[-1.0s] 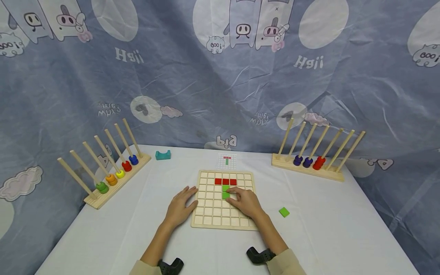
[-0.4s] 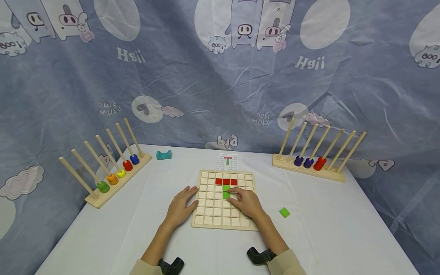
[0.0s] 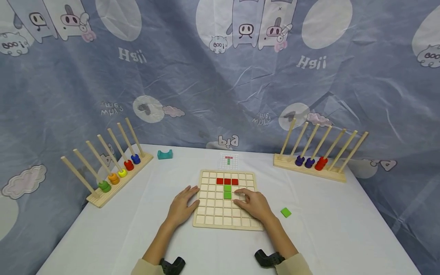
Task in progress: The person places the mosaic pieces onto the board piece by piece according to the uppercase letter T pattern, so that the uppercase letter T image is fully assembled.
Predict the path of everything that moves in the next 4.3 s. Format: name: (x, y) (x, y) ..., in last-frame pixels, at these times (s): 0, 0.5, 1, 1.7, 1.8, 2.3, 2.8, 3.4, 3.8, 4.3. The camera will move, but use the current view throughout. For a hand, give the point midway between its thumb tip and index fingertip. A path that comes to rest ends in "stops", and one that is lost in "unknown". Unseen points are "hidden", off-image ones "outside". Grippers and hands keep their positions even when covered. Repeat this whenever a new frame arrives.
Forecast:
green square mosaic tile: (286, 212) (286, 212) (286, 212) (286, 212) (286, 212) (285, 212) (285, 212) (279, 207) (248, 203) hidden
right hand: (240, 198) (277, 209) (294, 214) (294, 215) (294, 215) (291, 215) (289, 214) (283, 209) (253, 203) unknown

